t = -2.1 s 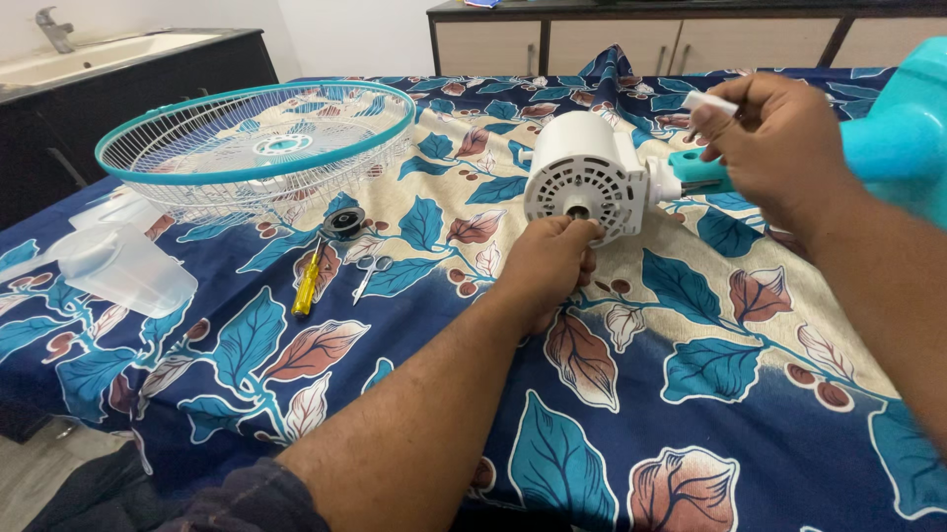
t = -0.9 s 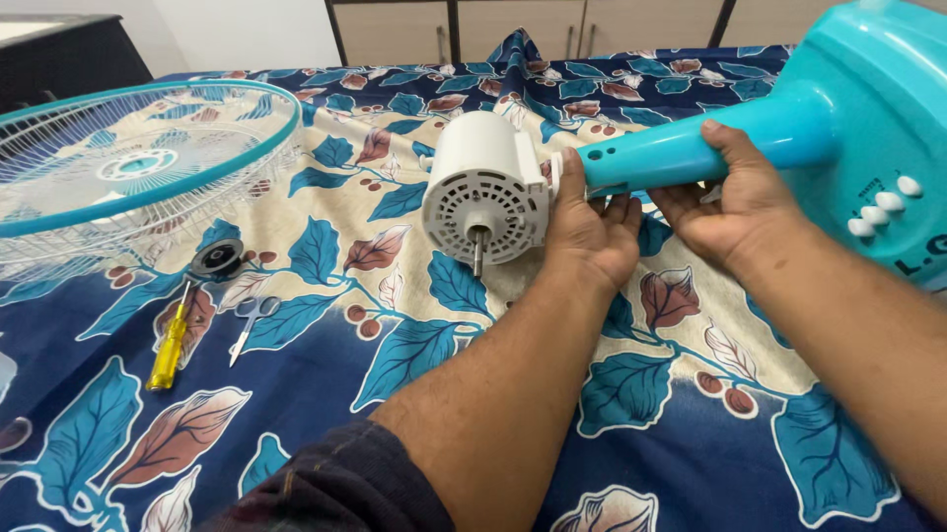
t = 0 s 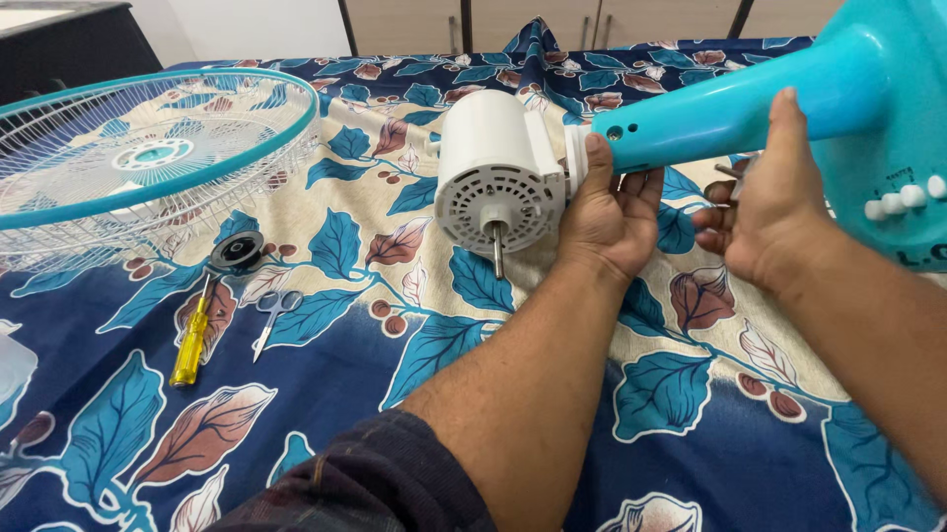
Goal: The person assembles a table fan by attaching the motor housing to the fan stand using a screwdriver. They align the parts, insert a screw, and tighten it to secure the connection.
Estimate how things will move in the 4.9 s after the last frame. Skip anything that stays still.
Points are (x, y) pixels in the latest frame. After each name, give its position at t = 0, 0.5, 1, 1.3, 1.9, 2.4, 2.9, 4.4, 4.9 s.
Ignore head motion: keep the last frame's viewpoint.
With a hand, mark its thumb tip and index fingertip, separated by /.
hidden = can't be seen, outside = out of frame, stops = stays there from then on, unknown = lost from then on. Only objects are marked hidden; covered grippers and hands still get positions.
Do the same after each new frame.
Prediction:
teal table fan body with white motor: (703, 120) (649, 145) (623, 151) (625, 155) (630, 153) (634, 159) (640, 158) (626, 158) (635, 160)
white wing screw: (737, 174) (672, 98) (648, 102) (635, 105) (655, 77) hidden hidden (650, 88) (651, 119)
right hand: (774, 110)/(729, 163) (658, 106)/(681, 88) (625, 134)/(640, 122) (615, 125)/(643, 118) (628, 97)/(636, 76) (621, 131)/(619, 95) (631, 142)/(621, 82) (625, 127)/(646, 79) (622, 144)/(630, 93)

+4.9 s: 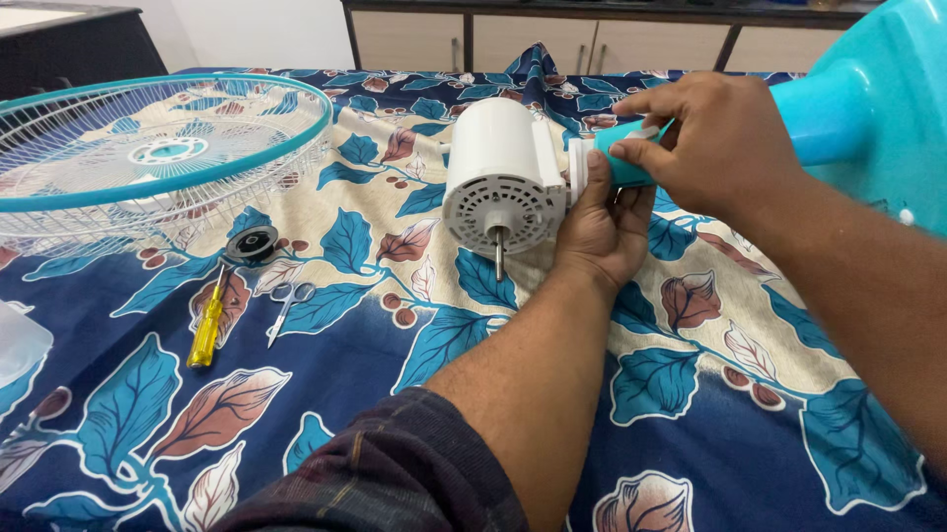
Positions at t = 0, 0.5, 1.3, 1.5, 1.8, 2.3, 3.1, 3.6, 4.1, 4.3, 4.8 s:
teal table fan body with white motor: (629, 170) (652, 163) (671, 137) (669, 145) (630, 172) (678, 156) (681, 163) (671, 174) stops
left hand: (592, 157)/(614, 152) (597, 160)/(615, 158) (597, 172)/(625, 164) (598, 160)/(615, 155) (594, 160)/(615, 157) (608, 166)/(634, 177) (526, 228)/(457, 169) (538, 250)/(458, 170) stops
right hand: (619, 151)/(627, 106) (660, 102)/(661, 92) (637, 160)/(670, 109) (673, 152)/(666, 94) (629, 163)/(643, 126) (673, 185)/(672, 111) (666, 204)/(667, 117) (664, 205)/(676, 141) (663, 204)/(673, 131) (660, 205)/(672, 147) (658, 207)/(673, 130)

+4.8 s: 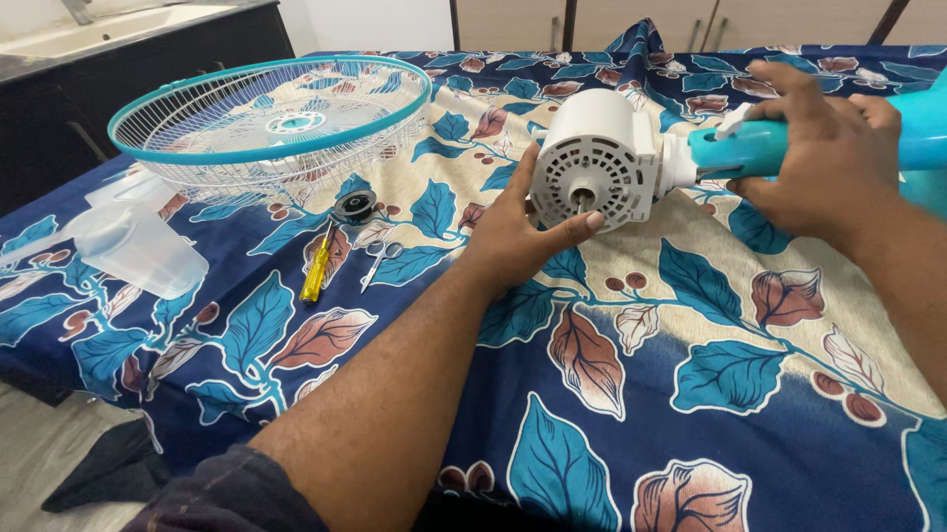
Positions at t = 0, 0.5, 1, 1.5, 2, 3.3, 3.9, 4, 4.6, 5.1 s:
teal table fan body with white motor: (759, 149) (755, 149) (746, 155) (747, 153) (749, 151) (747, 153) (748, 153) (757, 147) (711, 158) (723, 159)
right hand: (739, 189)/(763, 107) (737, 190)/(742, 119) (730, 185)/(763, 128) (726, 191)/(756, 130) (728, 188)/(762, 113) (724, 187)/(766, 133) (733, 185)/(771, 143) (748, 180)/(769, 118) (711, 128)/(753, 118) (727, 130)/(742, 111)

